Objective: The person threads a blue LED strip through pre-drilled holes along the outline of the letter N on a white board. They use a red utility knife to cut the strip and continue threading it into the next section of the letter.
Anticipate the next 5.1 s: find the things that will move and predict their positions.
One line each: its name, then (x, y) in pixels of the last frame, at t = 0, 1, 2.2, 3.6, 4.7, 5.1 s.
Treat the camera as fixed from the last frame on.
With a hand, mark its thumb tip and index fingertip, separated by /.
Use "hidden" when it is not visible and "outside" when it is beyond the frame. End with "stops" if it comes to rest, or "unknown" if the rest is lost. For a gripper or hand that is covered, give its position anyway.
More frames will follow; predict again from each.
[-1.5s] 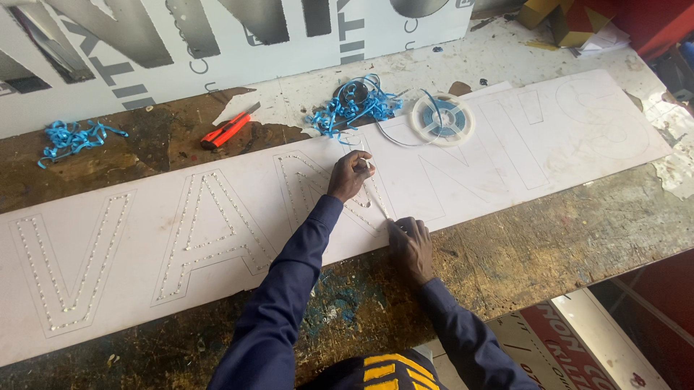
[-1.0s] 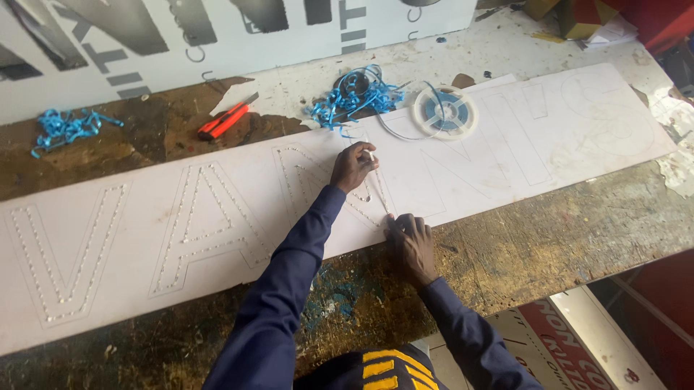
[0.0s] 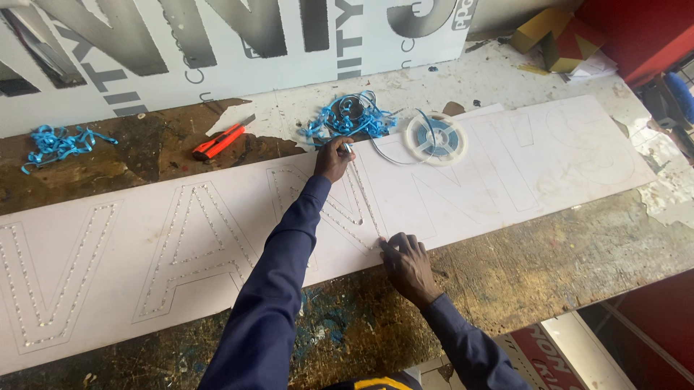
red utility knife: (222, 140) (222, 140) (222, 140) (222, 140) (222, 140) (214, 154)
white LED strip with blue backing: (364, 195) (364, 189) (359, 177) (361, 185) (351, 169) (361, 185)
left hand: (353, 153)/(353, 143) (354, 149)/(354, 138) (351, 150)/(354, 140) (351, 143)/(353, 135) (348, 181)/(353, 174) (253, 142)/(252, 131)
right hand: (384, 255)/(380, 243) (382, 253)/(380, 242) (372, 187)/(355, 162) (392, 238)/(376, 232) (350, 187)/(352, 167) (317, 189)/(304, 173)

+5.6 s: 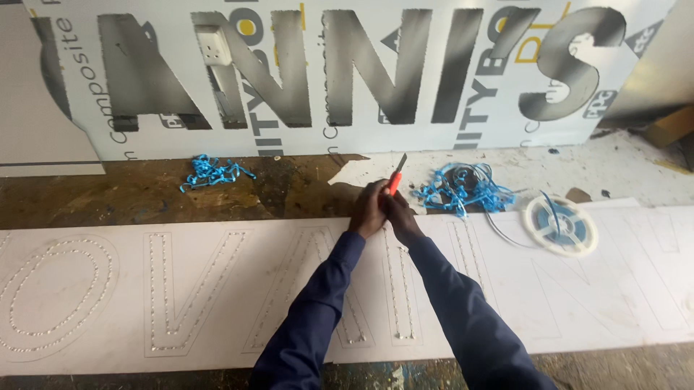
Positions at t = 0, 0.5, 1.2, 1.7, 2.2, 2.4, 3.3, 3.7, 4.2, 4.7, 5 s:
red utility knife: (395, 182) (495, 246) (503, 243) (500, 244) (500, 243) (500, 243) (500, 242) (500, 242) (499, 241) (499, 242) (489, 221)
white LED strip with blue backing: (475, 255) (459, 236) (459, 229) (463, 233) (458, 234) (460, 234) (462, 242) (462, 239) stops
left hand: (387, 191)/(388, 181) (439, 219)/(459, 211) (446, 194)/(446, 192) (453, 204)/(477, 205) (442, 207)/(455, 200) (450, 206)/(458, 204) (441, 218)/(446, 218) (442, 219)/(447, 216) (441, 222)/(452, 207) (442, 217)/(450, 210) (445, 214)/(448, 213)
right hand: (382, 187)/(377, 188) (494, 244)/(492, 239) (498, 249)/(495, 240) (495, 248)/(493, 242) (496, 249)/(493, 242) (495, 249)/(492, 242) (494, 249)/(493, 242) (496, 249)/(494, 242) (494, 248)/(492, 241) (484, 245)/(493, 239) (481, 232)/(498, 218)

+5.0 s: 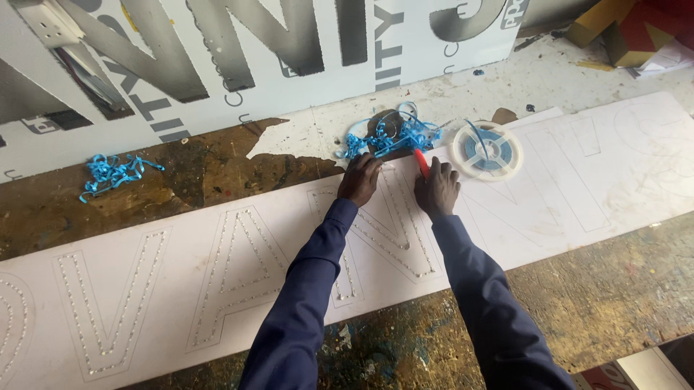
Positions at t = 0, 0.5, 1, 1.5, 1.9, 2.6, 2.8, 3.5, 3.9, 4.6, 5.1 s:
red utility knife: (423, 165) (420, 155) (419, 151) (420, 151) (416, 151) (417, 149) (418, 150) (416, 164) (417, 151) (419, 167) (407, 172)
white LED strip with blue backing: (400, 186) (392, 165) (388, 167) (387, 167) (385, 167) (388, 169) (388, 169) (396, 178) (387, 171) (394, 179) (391, 179)
right hand: (418, 177)/(433, 159) (390, 166)/(396, 162) (393, 165)/(388, 161) (393, 171)/(399, 163) (395, 170)/(393, 167) (395, 169)/(395, 170) (395, 168)/(394, 169) (415, 184)/(403, 163) (405, 176)/(387, 167) (417, 183)/(422, 166) (411, 187)/(412, 172)

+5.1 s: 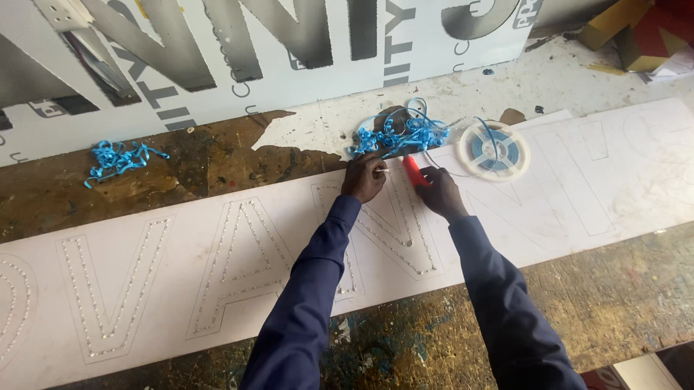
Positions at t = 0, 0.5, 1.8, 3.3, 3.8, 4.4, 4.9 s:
red utility knife: (413, 171) (427, 197) (400, 195) (408, 198) (430, 203) (448, 190) (448, 190)
left hand: (382, 173)/(384, 169) (384, 175)/(383, 172) (383, 175)/(382, 173) (376, 169)/(379, 168) (372, 164)/(378, 157) (382, 173)/(392, 169) (387, 169)/(391, 169)
right hand: (416, 186)/(418, 171) (423, 209)/(424, 197) (401, 208)/(400, 183) (402, 211)/(412, 186) (416, 210)/(434, 193) (409, 207)/(404, 185) (402, 208)/(397, 193)

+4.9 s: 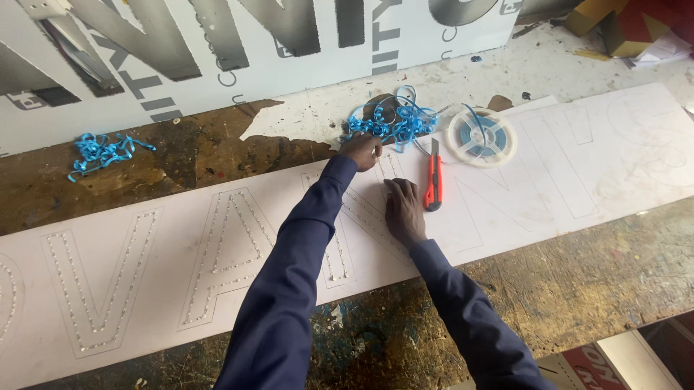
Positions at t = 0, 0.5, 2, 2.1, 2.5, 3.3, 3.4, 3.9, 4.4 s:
right hand: (389, 195)/(384, 180) (393, 174)/(388, 156) (389, 196)/(383, 181) (389, 196)/(382, 183) (389, 195)/(382, 183) (390, 197)/(384, 186) (391, 203)/(385, 191) (391, 205)/(388, 201) (391, 207)/(389, 203)

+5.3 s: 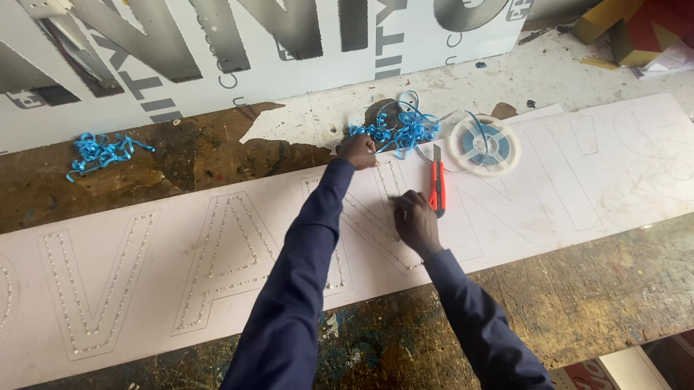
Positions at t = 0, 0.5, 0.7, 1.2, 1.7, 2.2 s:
white LED strip with blue backing: (383, 183) (384, 175) (384, 183) (387, 194) (388, 205) (394, 212)
left hand: (376, 164)/(375, 156) (378, 161)/(375, 155) (378, 162)/(372, 156) (387, 172)/(376, 159) (376, 170)/(381, 165) (432, 232)/(442, 234)
right hand: (397, 207)/(389, 200) (399, 195)/(380, 174) (402, 216)/(385, 195) (404, 226)/(391, 210) (398, 242)/(395, 228) (397, 242)/(396, 233)

